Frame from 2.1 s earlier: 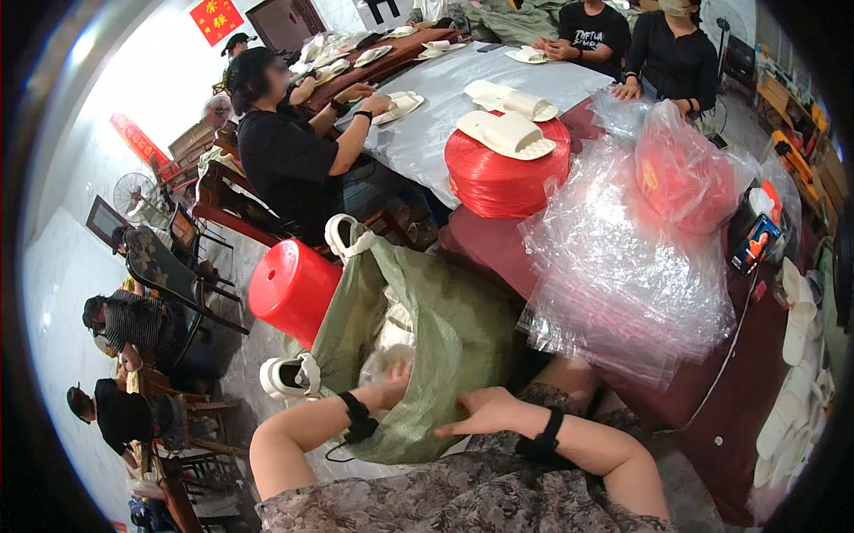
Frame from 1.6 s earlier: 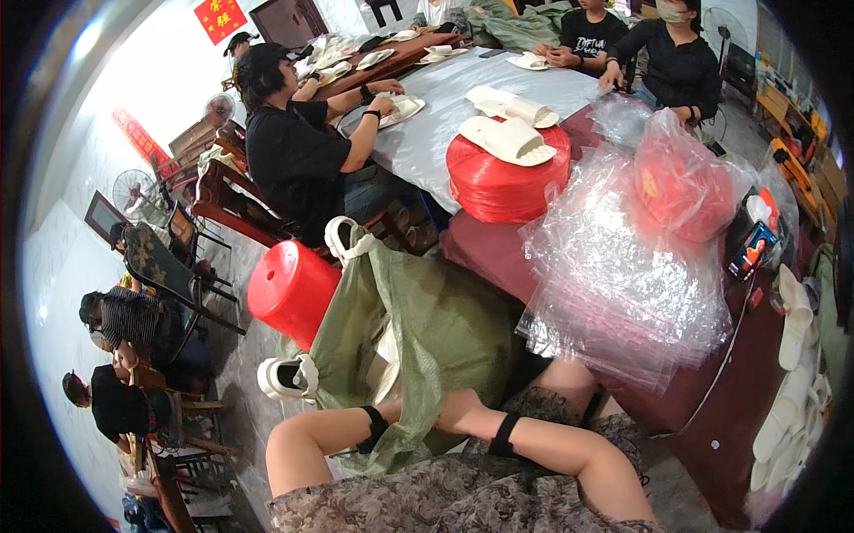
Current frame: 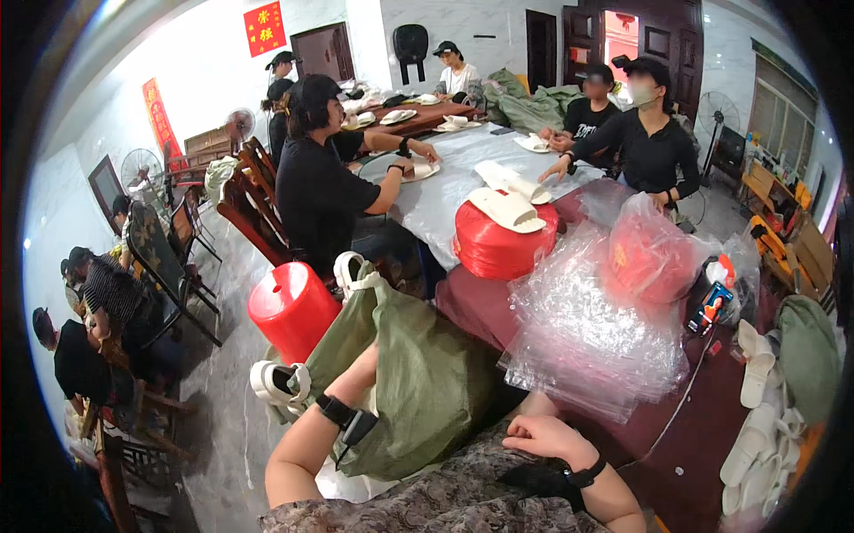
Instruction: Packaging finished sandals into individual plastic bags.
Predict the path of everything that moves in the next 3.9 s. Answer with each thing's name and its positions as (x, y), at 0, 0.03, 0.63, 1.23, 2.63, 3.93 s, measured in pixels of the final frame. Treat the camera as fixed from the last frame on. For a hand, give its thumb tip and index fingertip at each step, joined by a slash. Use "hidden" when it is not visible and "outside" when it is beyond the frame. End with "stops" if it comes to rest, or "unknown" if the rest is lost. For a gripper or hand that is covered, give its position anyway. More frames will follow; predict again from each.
green woven sack: (400, 380) (402, 378) (387, 360) stops
pair of cream sandals: (510, 197) (510, 197) (510, 197) (510, 197) (560, 198) (624, 338)
left hand: (429, 357)/(432, 346) (431, 355)/(435, 343) (691, 332)/(685, 314) (723, 150)/(724, 157) (543, 169)/(544, 177) (587, 361)/(594, 325)
right hand: (504, 446)/(513, 437) (508, 444)/(516, 435) (556, 451)/(560, 440) (596, 442)/(596, 438) (628, 411)/(631, 409) (625, 369)/(647, 351)

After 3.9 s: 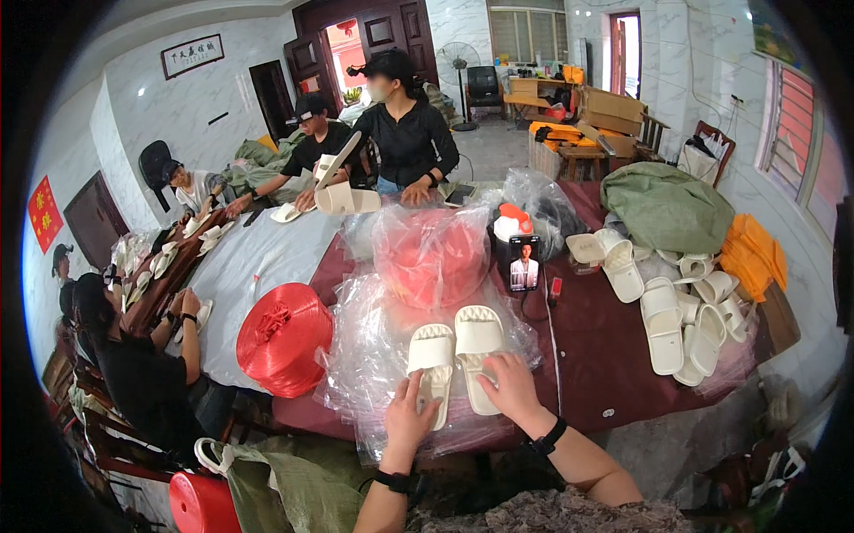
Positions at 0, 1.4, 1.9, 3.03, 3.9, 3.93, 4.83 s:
pair of cream sandals: (456, 360) (480, 365) (498, 406) (477, 466) (493, 425) (495, 427) (427, 362)
clear plastic bag: hidden (398, 372) (411, 376) (421, 374) (418, 396) stops
left hand: (439, 402)/(419, 371) (402, 396)/(397, 360) (401, 387)/(401, 383) (411, 411)/(407, 373) (434, 417)/(433, 402) (441, 422)/(441, 407) (416, 460)/(410, 441)
right hand: (479, 384)/(487, 354) (484, 368)/(490, 358) (510, 415)/(514, 409) (503, 469)/(494, 454) (496, 430)/(506, 424) (494, 429)/(504, 423) (429, 399)/(438, 367)

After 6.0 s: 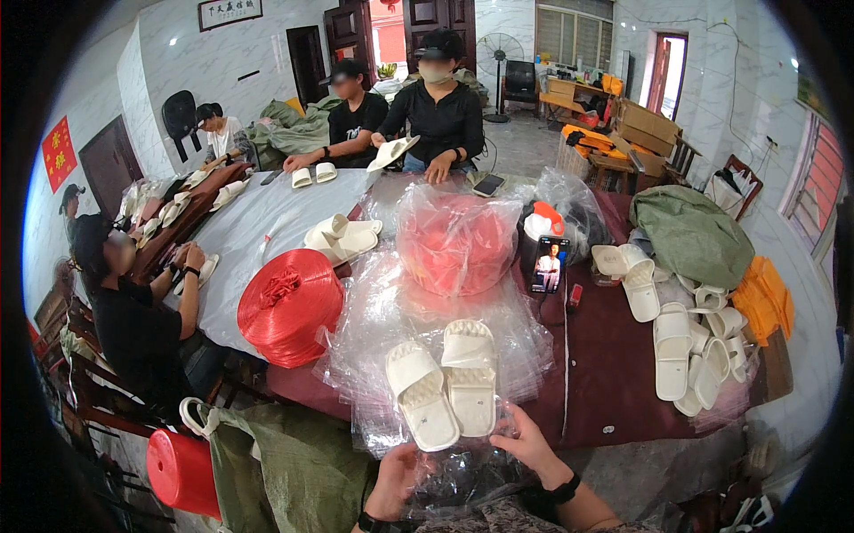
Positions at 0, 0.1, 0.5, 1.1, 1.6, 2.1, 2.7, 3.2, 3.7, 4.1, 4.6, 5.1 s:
pair of cream sandals: (443, 384) (441, 388) (426, 398) (286, 389) (232, 462) (242, 478) (262, 507) hidden hidden hidden hidden hidden
pair of cream sandals: (199, 272) (199, 272) (199, 272) (199, 272) (199, 272) (199, 272) (199, 272) (276, 294) (288, 285) (289, 288) (257, 283) (443, 338)
clear plastic bag: (447, 413) (446, 416) (430, 415) (304, 416) (243, 477) (252, 495) (271, 525) hidden hidden hidden hidden hidden
left hand: (409, 444)/(424, 441) (404, 440)/(433, 435) (447, 454)/(444, 438) (337, 485)/(323, 463) (262, 500)/(247, 484) (279, 497)/(248, 485) (449, 382)/(420, 345) (306, 298)/(263, 278) (303, 270)/(265, 271) (294, 274)/(287, 275) (258, 282)/(254, 278) (433, 337)/(449, 332)
right hand: (491, 438)/(498, 404) (484, 442)/(486, 409) (460, 469)/(454, 442) (472, 438)/(462, 414) (482, 389)/(482, 383) (480, 408)/(481, 398) (470, 411)/(470, 402) (470, 411)/(470, 403) (475, 409)/(479, 403) (470, 410)/(470, 405) (468, 412)/(468, 408) (481, 423)/(487, 399)

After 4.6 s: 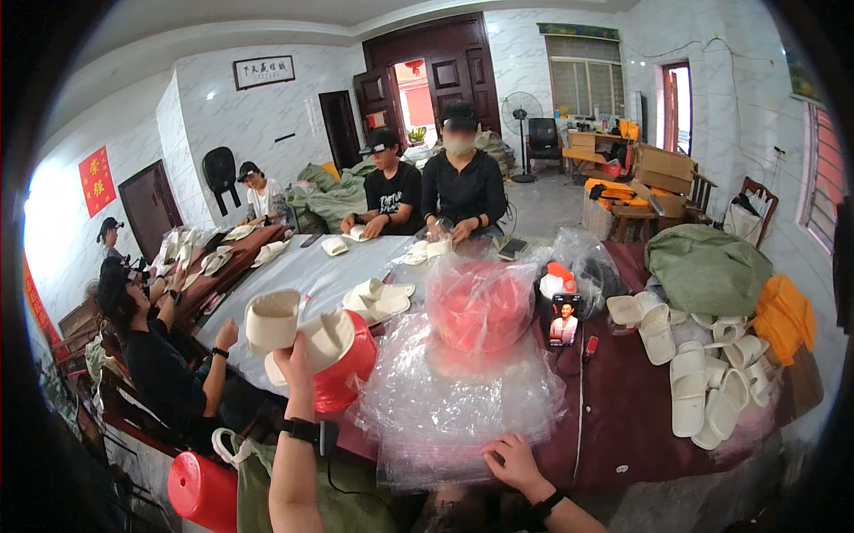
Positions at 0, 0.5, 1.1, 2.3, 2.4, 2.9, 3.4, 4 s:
pair of cream sandals: (296, 336) (456, 390) (487, 404) (488, 414) (493, 425) (515, 431) (538, 427) (491, 467)
left hand: (298, 334)/(294, 331) (451, 385)/(466, 381) (474, 405)/(482, 402) (478, 458)/(455, 434) (490, 473)/(465, 445) (441, 497)/(436, 453) (436, 474)/(432, 455) (448, 457)/(453, 431)
right hand: (486, 456)/(487, 452) (496, 464)/(502, 442) (528, 417)/(533, 386) (493, 407)/(506, 413) (501, 420)/(515, 425) (516, 433)/(530, 436) (556, 429)/(557, 423) (511, 477)/(508, 461)

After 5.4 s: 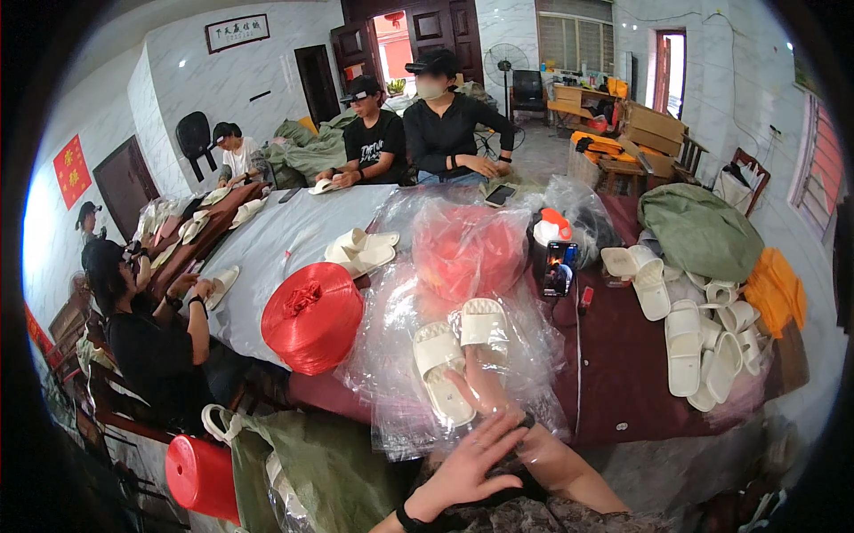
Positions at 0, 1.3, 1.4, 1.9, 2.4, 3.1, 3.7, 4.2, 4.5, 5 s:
pair of cream sandals: (462, 353) (465, 383) (466, 383) (455, 389) (214, 397) (295, 483) (295, 478) (301, 472) (288, 481) (288, 492)
clear plastic bag: (467, 380) (471, 406) (471, 406) (456, 408) (228, 419) (305, 498) (301, 485) (308, 488) (296, 499) (289, 509)
left hand: (523, 482)/(529, 435) (441, 433)/(457, 430) (443, 432)/(461, 430) (453, 438)/(441, 423) (265, 484)/(227, 477) (332, 496)/(306, 488) (285, 469)/(269, 467) (330, 485)/(318, 477) (315, 482)/(280, 471) (336, 480)/(321, 476)
right hand: (453, 368)/(467, 350) (508, 429)/(510, 413) (505, 430)/(507, 414) (469, 478)/(462, 438) (496, 405)/(508, 362) (494, 416)/(500, 377) (497, 412)/(507, 377) (494, 414)/(504, 381) (489, 414)/(499, 381) (487, 414)/(497, 382)

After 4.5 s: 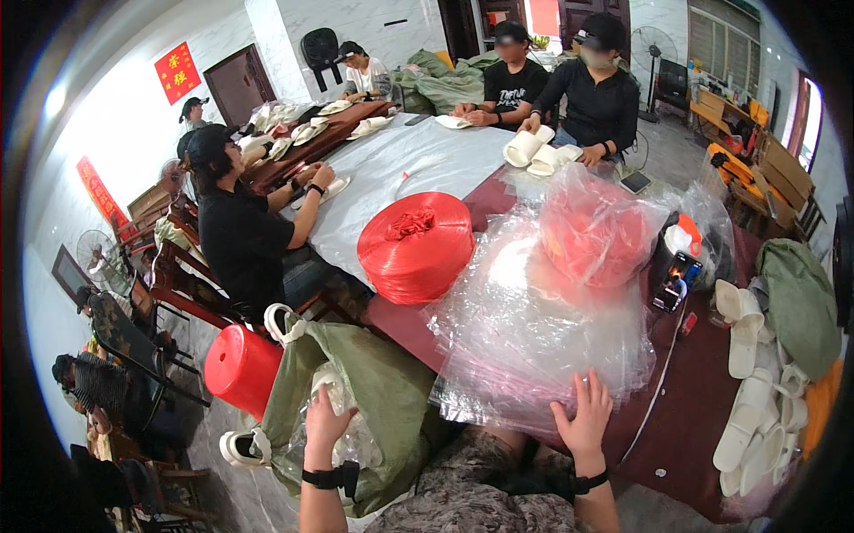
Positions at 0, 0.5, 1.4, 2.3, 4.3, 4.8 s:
left hand: (357, 409)/(326, 387) (379, 416)/(365, 406) (516, 412)/(519, 364) (530, 394)/(528, 355) (543, 397)/(542, 364) (542, 392)/(540, 366)
right hand: (556, 406)/(580, 377) (554, 406)/(578, 377) (550, 404)/(574, 376) (744, 488)/(755, 493) (559, 416)/(584, 383) (563, 406)/(579, 386)

